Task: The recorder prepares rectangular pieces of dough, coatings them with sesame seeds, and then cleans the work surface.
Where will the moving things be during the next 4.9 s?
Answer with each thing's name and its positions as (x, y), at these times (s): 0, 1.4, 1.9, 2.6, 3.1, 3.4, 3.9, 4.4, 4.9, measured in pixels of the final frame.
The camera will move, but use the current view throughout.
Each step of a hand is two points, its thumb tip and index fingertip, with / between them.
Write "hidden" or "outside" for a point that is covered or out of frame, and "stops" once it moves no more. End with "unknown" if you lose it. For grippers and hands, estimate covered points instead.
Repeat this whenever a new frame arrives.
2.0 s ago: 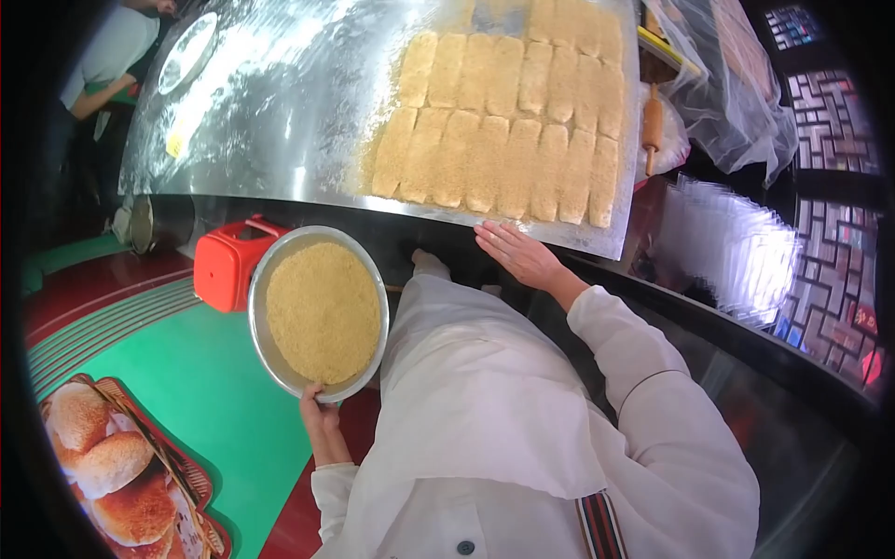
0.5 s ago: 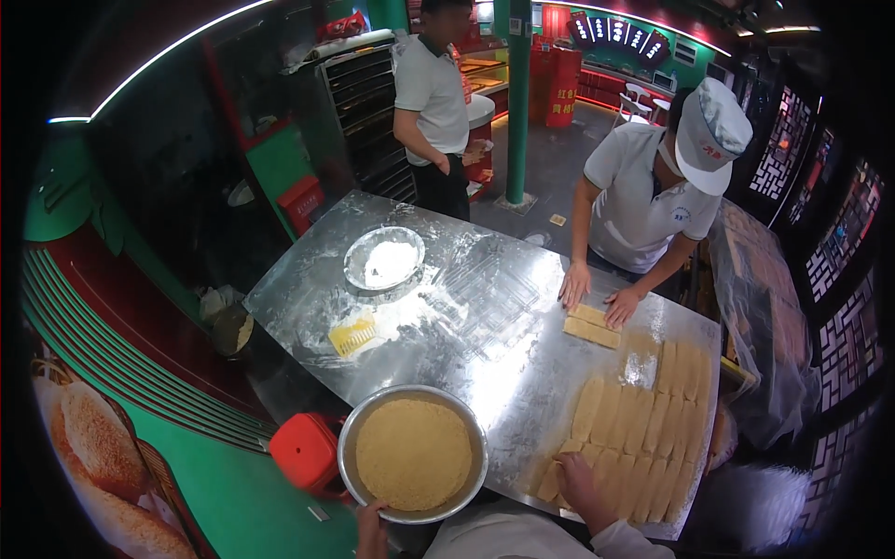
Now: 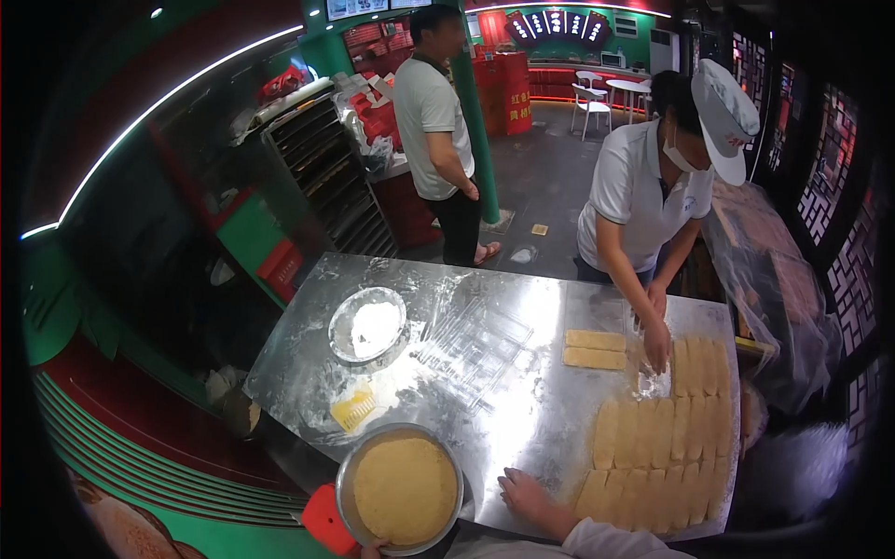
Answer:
metal bowl of sesame seeds: (401, 489) (301, 374) stops
clear plastic tray: hidden (468, 350) (468, 350) (468, 350) (468, 350) (479, 343) (478, 394) (526, 460) (524, 467)
left hand: (385, 538)/(382, 533) (478, 476)/(482, 452) (464, 490)/(475, 445) (486, 499)/(494, 458) (467, 401)/(474, 410) (442, 373)/(450, 381) (456, 437)/(461, 437) (471, 474)/(475, 470) (465, 505)/(458, 513)
right hand: (504, 492)/(502, 478) (539, 495)/(552, 478) (709, 522)/(724, 516) (577, 517)/(591, 498) (560, 514)/(569, 499) (563, 519)/(572, 506) (533, 481)/(535, 478) (562, 469)/(564, 469) (609, 409)/(610, 395)

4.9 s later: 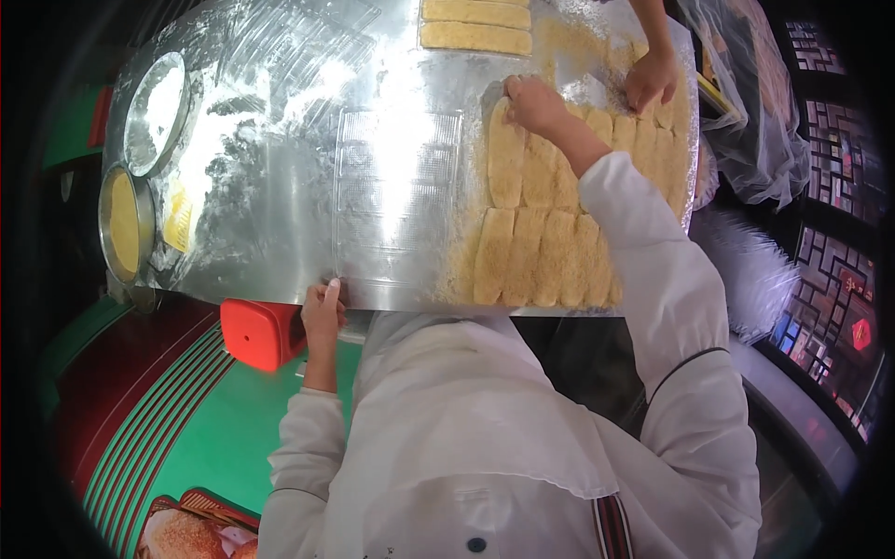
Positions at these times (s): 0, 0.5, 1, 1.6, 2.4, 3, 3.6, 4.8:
sesame-coated dough strip: (505, 154) (514, 164) (438, 116) (421, 140) (389, 142) (407, 141) stops
left hand: (336, 283)/(333, 295) (344, 178)/(331, 164) (348, 185)/(340, 155) (348, 189)/(341, 149) (356, 196)/(345, 155) (386, 177)/(372, 127) (382, 177)/(371, 129) (373, 165)/(357, 121)
right hand: (510, 114)/(511, 94) (539, 138)/(539, 122) (465, 114)/(464, 102) (459, 129)/(462, 125) (421, 135)/(422, 134) (457, 139)/(465, 127) (388, 171)/(412, 131) (428, 170)/(459, 129)

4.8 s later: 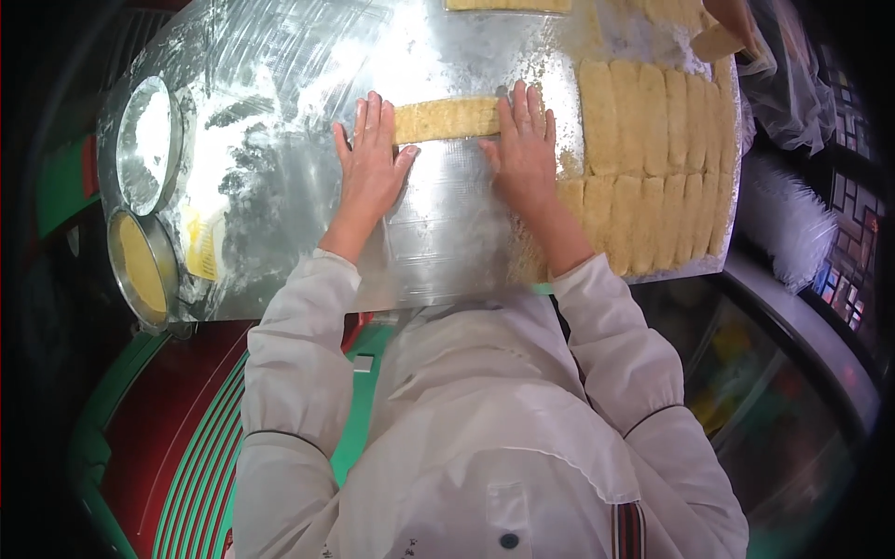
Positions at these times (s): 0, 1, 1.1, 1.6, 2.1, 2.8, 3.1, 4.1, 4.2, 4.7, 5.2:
sesame-coated dough strip: (598, 117) (597, 128) (601, 131) (640, 153) (462, 160) (443, 156) (440, 159) (443, 150) stops
sesame-coated dough strip: (571, 207) (571, 207) (571, 207) (571, 207) (571, 207) (571, 207) (571, 207) (564, 237) (567, 239) (608, 190) (450, 210)
left hand: (413, 147)/(385, 101) (501, 138)/(499, 86) unknown
right hand: (478, 144)/(507, 96) (598, 87)/(596, 70) (607, 103)/(610, 90) (657, 152)/(656, 135) (507, 144)/(503, 134) (490, 141)/(494, 132) (529, 160)/(533, 143) (570, 186)/(572, 169) (569, 194)/(570, 174) (615, 189)/(623, 166) (508, 184)/(503, 172)

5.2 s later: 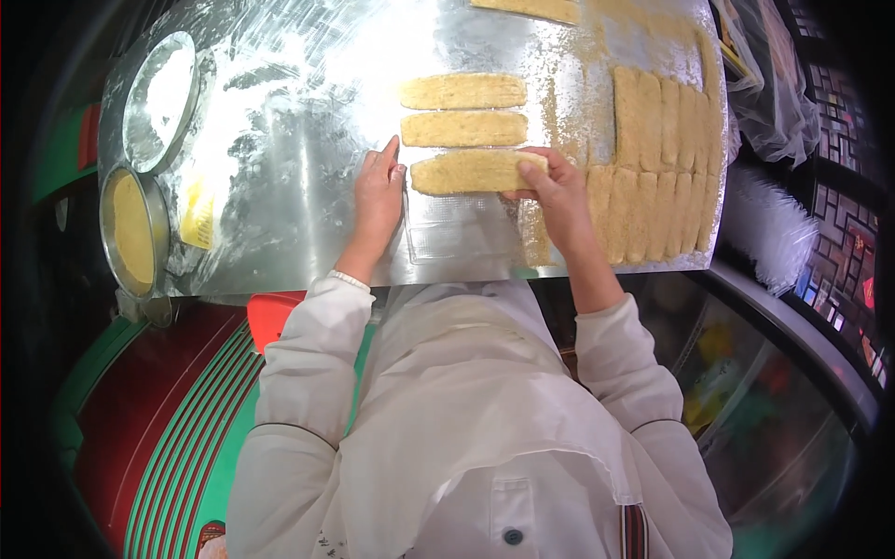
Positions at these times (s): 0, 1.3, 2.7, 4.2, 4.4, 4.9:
sesame-coated dough strip: (477, 172) (458, 165) (468, 159) stops
sesame-coated dough strip: (598, 207) (598, 207) (598, 207) (494, 204) (477, 201) (470, 200)
left hand: (400, 171)/(397, 140) (449, 209)/(427, 156) (503, 196)/(504, 140) (401, 207)/(398, 173) (401, 209)/(401, 175) (403, 217)/(400, 183)
right hand: (523, 162)/(517, 153) (492, 157)/(494, 150) (581, 278)/(581, 276) (547, 198)/(541, 183) (518, 201)/(513, 188) (516, 206)/(525, 186)

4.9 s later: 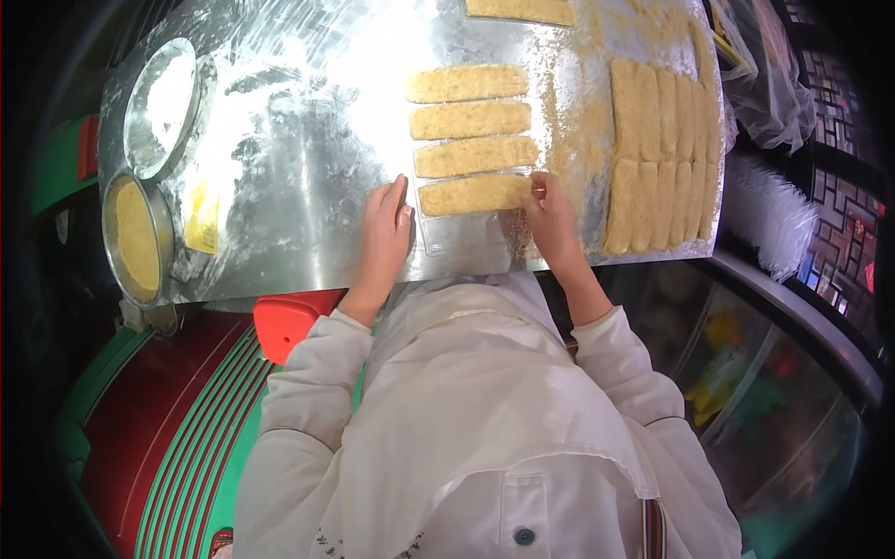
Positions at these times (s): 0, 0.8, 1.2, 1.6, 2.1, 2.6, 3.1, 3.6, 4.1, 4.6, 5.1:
clear plastic tray: (475, 157) (475, 157) (474, 147) (454, 113) (474, 119) stops
sesame-coated dough strip: (477, 194) (484, 159) stops
sesame-coated dough strip: (622, 207) (622, 207) (622, 207) (622, 207) (622, 207) (622, 207) (622, 207) (625, 203) (612, 184) (500, 195) (484, 199)
left hand: (410, 214)/(406, 179) (447, 243)/(441, 191) (413, 207)/(401, 167) (415, 166)/(387, 127) (429, 174)/(406, 129) (534, 190)/(533, 142) (527, 150)/(526, 104) (417, 177)/(417, 141) (423, 204)/(414, 174) (427, 211)/(420, 182) (429, 215)/(417, 182)
right hand: (522, 199)/(529, 179) (547, 223)/(551, 199) (543, 210)/(529, 227) (577, 156)/(566, 147) (553, 211)/(550, 196) (578, 250)/(573, 242) (617, 255)/(609, 251) (619, 227)/(620, 232) (640, 179)/(636, 166) (534, 189)/(529, 179) (506, 190)/(507, 177)

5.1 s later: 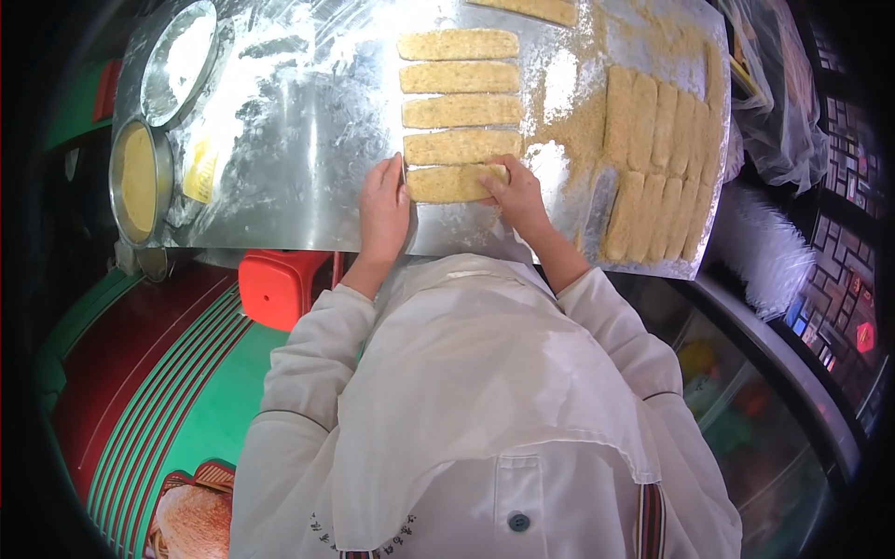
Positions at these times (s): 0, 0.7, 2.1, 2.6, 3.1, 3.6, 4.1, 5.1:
clear plastic tray: hidden hidden outside outside outside outside (449, 82) (459, 147)
left hand: (407, 192)/(400, 160) (442, 220)/(434, 174) (448, 150)/(431, 100) unknown
right hand: (484, 178)/(488, 167) (482, 223)/(490, 179) (464, 154)/(500, 107) (462, 127)/(492, 76) (484, 122)/(511, 79) (493, 133)/(515, 92) (499, 136)/(500, 117) (558, 155)/(564, 131)

